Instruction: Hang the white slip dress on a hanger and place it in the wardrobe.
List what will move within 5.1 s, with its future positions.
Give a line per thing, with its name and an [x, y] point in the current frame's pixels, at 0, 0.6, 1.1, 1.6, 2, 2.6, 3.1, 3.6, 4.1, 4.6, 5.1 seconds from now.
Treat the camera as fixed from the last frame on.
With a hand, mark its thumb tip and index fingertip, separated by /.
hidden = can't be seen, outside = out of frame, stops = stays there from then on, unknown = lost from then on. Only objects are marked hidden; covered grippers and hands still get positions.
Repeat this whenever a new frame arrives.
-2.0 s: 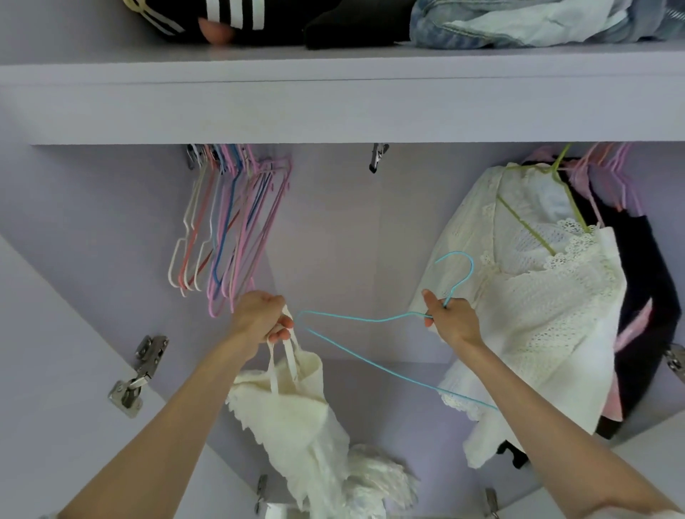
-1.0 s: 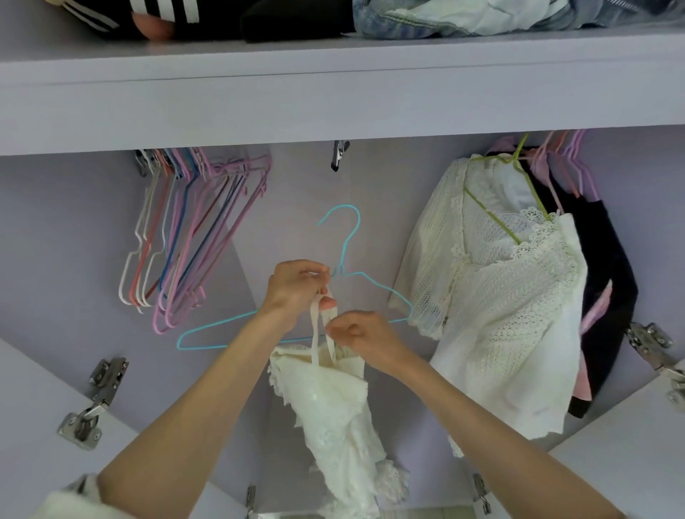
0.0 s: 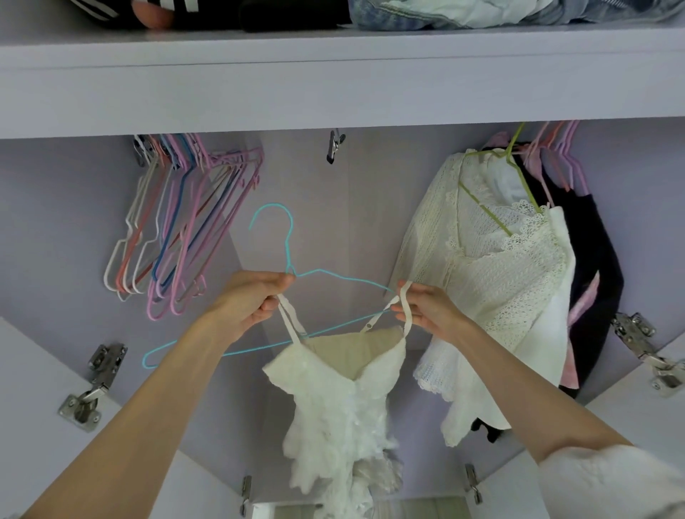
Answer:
white slip dress: [338, 412] [335, 415] [336, 406] [382, 401] [444, 353] [433, 309] [436, 300] [437, 290] [437, 290] [405, 402] [398, 385]
light blue wire hanger: [289, 293] [320, 290] [347, 280] [399, 264] [485, 226] [491, 202] [494, 187] [505, 217] hidden hidden hidden
left hand: [291, 282]/[295, 282] [320, 278]/[328, 282] [332, 266]/[329, 267] [396, 248]/[396, 252] [421, 205]/[441, 195] [375, 172]/[421, 102] [382, 217]/[422, 153] [375, 363]/[381, 343] [352, 466]/[354, 447] [342, 479]/[344, 460] [343, 462]/[344, 447]
right hand: [399, 297]/[395, 287] [338, 281]/[346, 291] [360, 267]/[373, 276] [445, 264]/[484, 284] [521, 217]/[520, 245] [510, 197]/[502, 201] [511, 230]/[504, 234] [430, 371]/[432, 368] [392, 469]/[402, 453] [396, 446]/[400, 438] [377, 410]/[383, 399]

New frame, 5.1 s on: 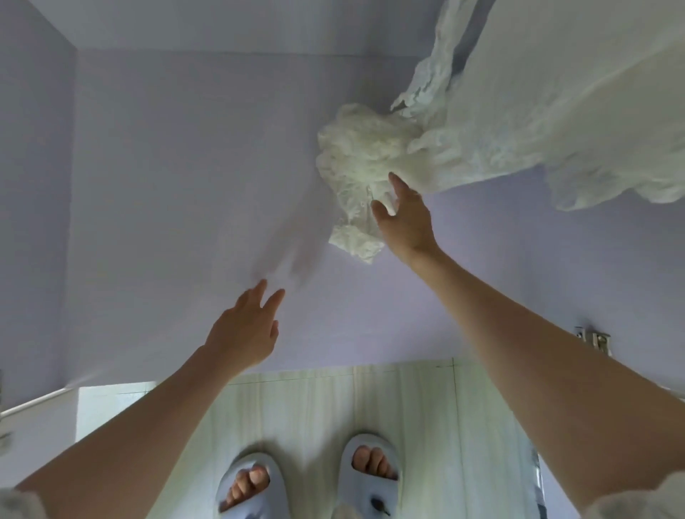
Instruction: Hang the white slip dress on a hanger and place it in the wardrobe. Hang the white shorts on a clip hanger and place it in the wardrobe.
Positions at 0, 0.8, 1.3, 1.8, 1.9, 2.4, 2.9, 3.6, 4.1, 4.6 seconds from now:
left hand: [278, 313]/[283, 279] outside outside unknown
right hand: [373, 200]/[390, 172] outside outside outside outside outside outside unknown

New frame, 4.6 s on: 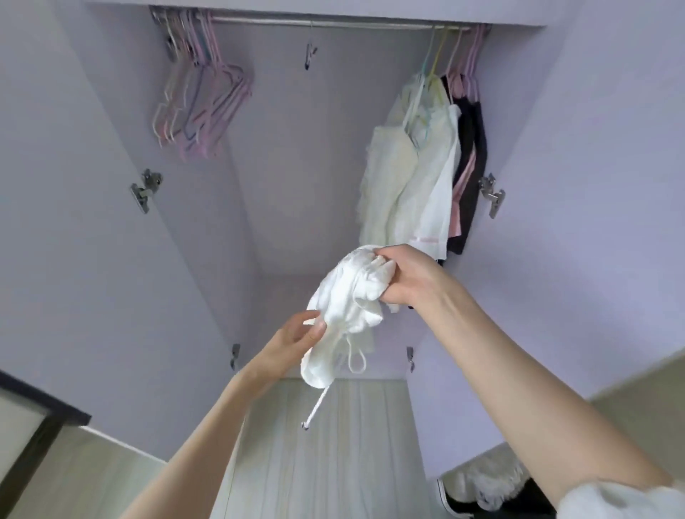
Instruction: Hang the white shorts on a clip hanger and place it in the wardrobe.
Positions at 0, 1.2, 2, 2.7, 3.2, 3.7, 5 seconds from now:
white drawstring shorts: [345, 305] [279, 191] [263, 192] [271, 197] [253, 189] [248, 211] [275, 246]
metal clip hanger: [309, 56] [309, 56] [309, 56] [309, 56] [305, 62] hidden [283, 144]
left hand: [330, 324]/[327, 313] [262, 150]/[278, 170] [245, 155]/[249, 165] [275, 118]/[278, 126] [243, 128]/[243, 133] [244, 134]/[245, 135] [266, 148]/[267, 153]
right hand: [357, 278]/[371, 259] [278, 164]/[282, 164] [269, 127]/[267, 129] [291, 122]/[287, 118] [305, 55]/[301, 57] [310, 55]/[308, 49] [287, 145]/[278, 154]

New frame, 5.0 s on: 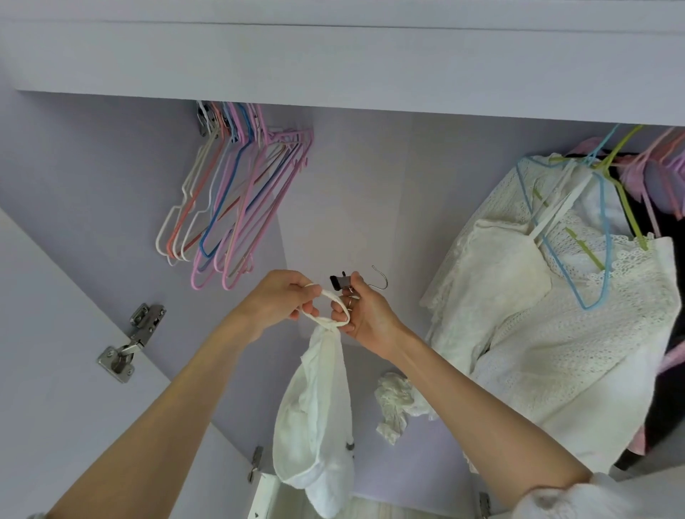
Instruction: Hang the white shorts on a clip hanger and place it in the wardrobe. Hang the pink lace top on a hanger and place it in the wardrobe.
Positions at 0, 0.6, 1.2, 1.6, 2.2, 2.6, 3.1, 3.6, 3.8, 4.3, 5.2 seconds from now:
white drawstring shorts: [316, 423] [333, 374] [399, 353] [475, 261] [482, 278] [465, 272] stops
metal clip hanger: [346, 285] [352, 298] [446, 230] [570, 134] [550, 141] stops
left hand: [318, 288]/[318, 298] [336, 288]/[337, 296] [295, 250]/[296, 215] [271, 237]/[249, 190] [275, 238]/[251, 194] [330, 257]/[321, 221] outside/[412, 506] outside outside outside outside
right hand: [350, 274]/[336, 293] [356, 283]/[349, 301] [432, 223]/[435, 230] [557, 130]/[553, 148] [542, 144]/[541, 164] [491, 248]/[501, 235] outside outside outside outside outside

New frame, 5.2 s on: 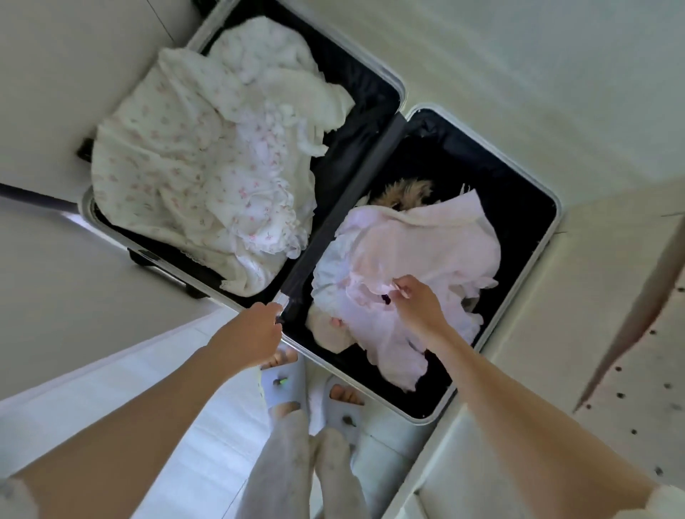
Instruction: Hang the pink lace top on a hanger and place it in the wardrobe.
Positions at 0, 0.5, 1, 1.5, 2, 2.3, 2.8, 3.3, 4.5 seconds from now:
pink lace top: [412, 268] [440, 411] hidden hidden hidden hidden hidden hidden hidden
left hand: [275, 321]/[278, 307] [266, 455]/[262, 361] unknown
right hand: [398, 288]/[390, 290] [587, 232]/[544, 340] unknown

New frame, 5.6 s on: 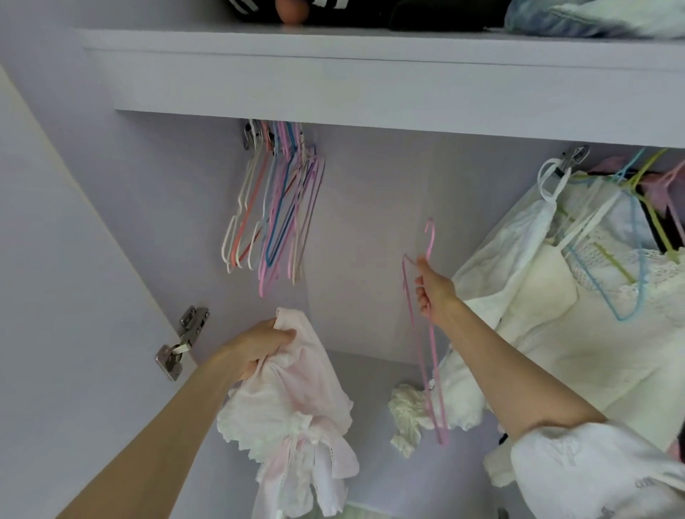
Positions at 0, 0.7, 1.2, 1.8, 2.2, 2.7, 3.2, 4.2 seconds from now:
pink lace top: [291, 412] [300, 399] [306, 397] [341, 396] [356, 404] [348, 388] [350, 373] [379, 349]
pink plastic hanger: [426, 310] [437, 340] [422, 351] [390, 353] [379, 355] [383, 347] [352, 325] [380, 284]
left hand: [293, 335]/[297, 331] [296, 343]/[294, 333] [327, 325]/[318, 302] [377, 325]/[374, 323] [380, 323]/[368, 339] [387, 322]/[376, 332] [355, 297]/[336, 315] [391, 275]/[368, 300]
right hand: [414, 255]/[418, 280] [437, 312]/[424, 334] [405, 314]/[413, 348] [394, 319]/[372, 327] [374, 364]/[381, 366] [433, 335]/[433, 325] [500, 346]/[495, 352] [416, 297]/[434, 312]

